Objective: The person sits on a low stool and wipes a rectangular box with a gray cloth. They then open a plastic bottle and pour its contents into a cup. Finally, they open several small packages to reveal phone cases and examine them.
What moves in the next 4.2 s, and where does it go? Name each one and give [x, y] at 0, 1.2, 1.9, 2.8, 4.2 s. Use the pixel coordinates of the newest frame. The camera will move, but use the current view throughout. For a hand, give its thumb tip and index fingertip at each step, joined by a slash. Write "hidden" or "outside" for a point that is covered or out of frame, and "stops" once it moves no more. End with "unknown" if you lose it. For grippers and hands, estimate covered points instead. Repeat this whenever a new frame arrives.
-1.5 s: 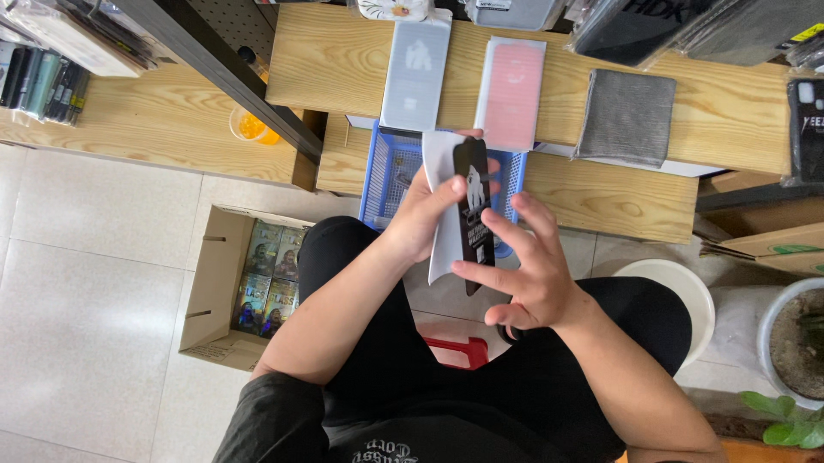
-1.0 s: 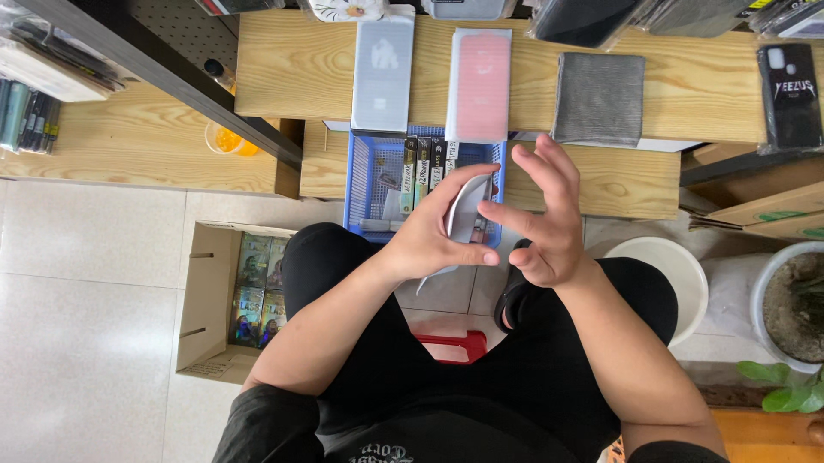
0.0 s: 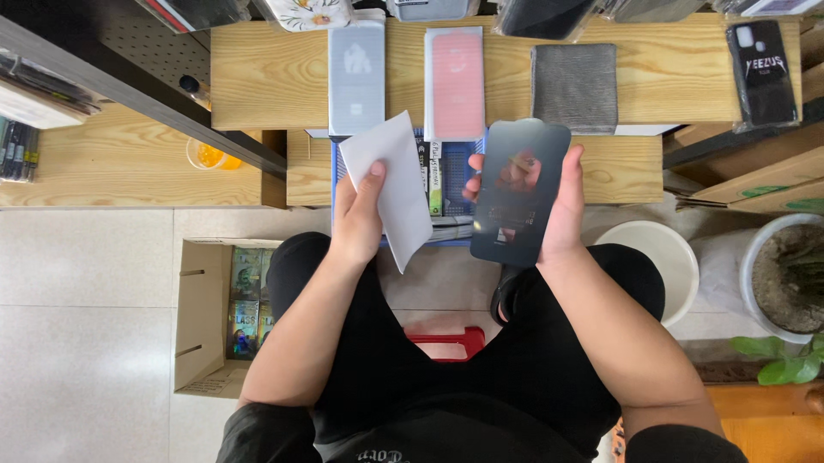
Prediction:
black screen protector: [519, 193] [520, 193] [552, 154] [438, 213] [458, 217]
white translucent sleeve: [390, 188] [417, 196] [421, 194] [436, 221] [458, 217]
left hand: [378, 160]/[400, 168] [414, 173]/[405, 185] [438, 199]/[444, 192] [445, 194]/[439, 198] [439, 195]/[430, 210]
right hand: [584, 145]/[493, 147] [580, 145]/[492, 148] [625, 147]/[609, 102] [455, 198]/[458, 178] [441, 200]/[439, 229]

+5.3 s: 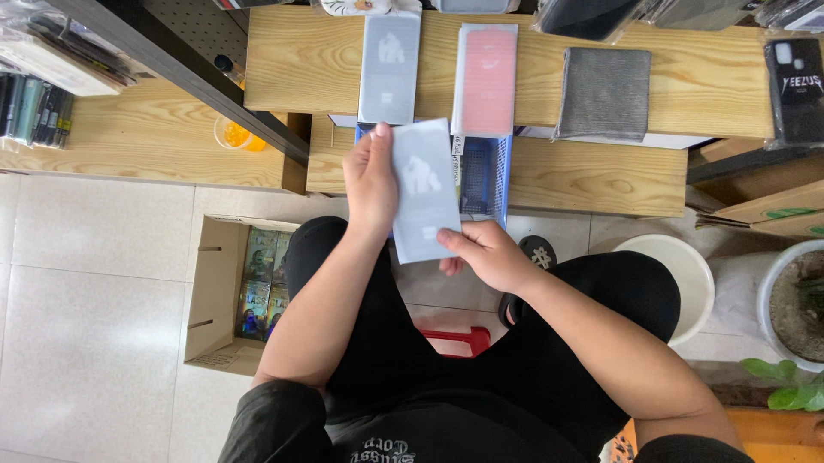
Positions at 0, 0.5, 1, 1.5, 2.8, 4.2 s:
black screen protector: [425, 192] [445, 141] [388, 69] [391, 64] [389, 59] [385, 58]
white translucent sleeve: [425, 192] [445, 141] [388, 69] [391, 64] [389, 59] [385, 58]
orange screen protector: [488, 81] [488, 81] [488, 81] [490, 76] [493, 134] [450, 152]
white translucent sleeve: [487, 80] [487, 80] [487, 80] [489, 76] [491, 132] [448, 175]
left hand: [377, 129]/[394, 154] [430, 168]/[400, 124] [387, 99]/[377, 76] [422, 107]/[383, 75] [421, 115]/[387, 75] [403, 133]/[491, 145]
right hand: [438, 234]/[443, 264] [456, 187]/[454, 206] [496, 111]/[516, 97] [481, 115]/[521, 74] [505, 166]/[502, 168] [454, 212]/[457, 207]

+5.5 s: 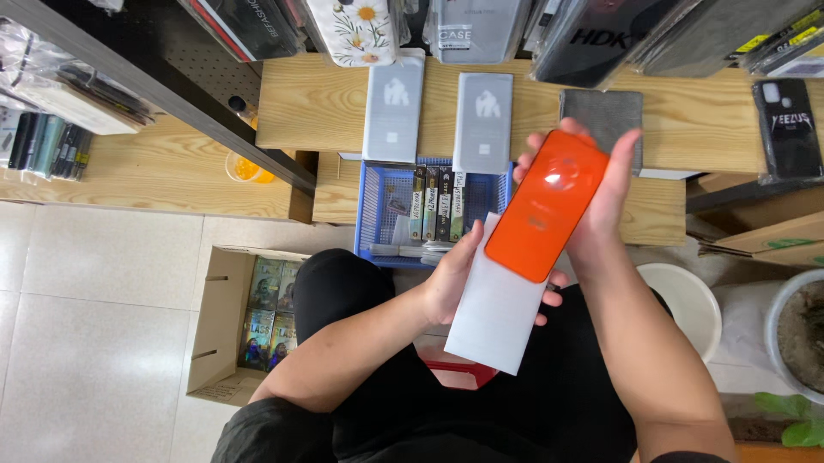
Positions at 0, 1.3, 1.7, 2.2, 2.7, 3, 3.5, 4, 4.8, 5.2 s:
orange screen protector: [547, 206] [458, 246] [433, 226] [465, 254] [431, 225] [427, 222] [461, 255] [440, 237] [469, 271] [467, 268]
white translucent sleeve: [500, 300] [455, 250] [430, 230] [462, 256] [428, 227] [423, 224] [456, 257] [438, 238] [464, 268] [461, 265]
left hand: [478, 218]/[560, 249] [429, 178]/[486, 187] [388, 167]/[450, 163] [443, 193]/[495, 202] [385, 170]/[451, 164] [377, 169]/[441, 160] [429, 195]/[488, 201] [396, 178]/[456, 175] [455, 215]/[495, 245] [443, 211]/[497, 231]
right hand: [640, 139]/[565, 123] [474, 264]/[452, 198] [446, 360]/[411, 295] [484, 250]/[473, 179] [433, 353]/[402, 291] [435, 363]/[398, 306] [480, 274]/[448, 222] [452, 350]/[415, 292] [485, 281]/[452, 216] [490, 258]/[473, 193]

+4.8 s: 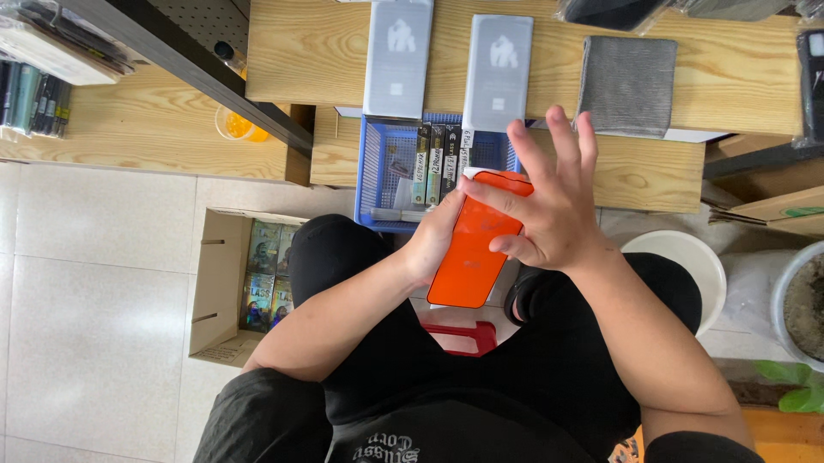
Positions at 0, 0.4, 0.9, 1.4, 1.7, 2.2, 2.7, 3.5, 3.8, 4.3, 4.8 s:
orange screen protector: [478, 239] [476, 236] [477, 217] [447, 185] [432, 179] [394, 153] [407, 162] [425, 166] [436, 176] [476, 217] [489, 216]
white translucent sleeve: [472, 237] [470, 234] [473, 221] [443, 188] [429, 182] [400, 159] [408, 174] [421, 192] [419, 208] [450, 218] [473, 186]
left hand: [464, 178]/[507, 212] [452, 174]/[510, 196] [440, 140]/[508, 152] [399, 119]/[463, 123] [375, 116]/[452, 109] [323, 115]/[357, 78] [333, 119]/[371, 87] [352, 125]/[392, 97] [379, 125]/[414, 103] [464, 175]/[472, 132] [515, 232]/[499, 142]
right hand: [497, 251]/[462, 179] [503, 226]/[487, 154] [509, 212]/[510, 129] [492, 237]/[480, 159] [491, 250]/[469, 176] [478, 287]/[447, 223] [478, 281]/[451, 218] [464, 291]/[448, 228] [470, 313]/[444, 250] [490, 275]/[459, 213] [528, 228]/[508, 156]

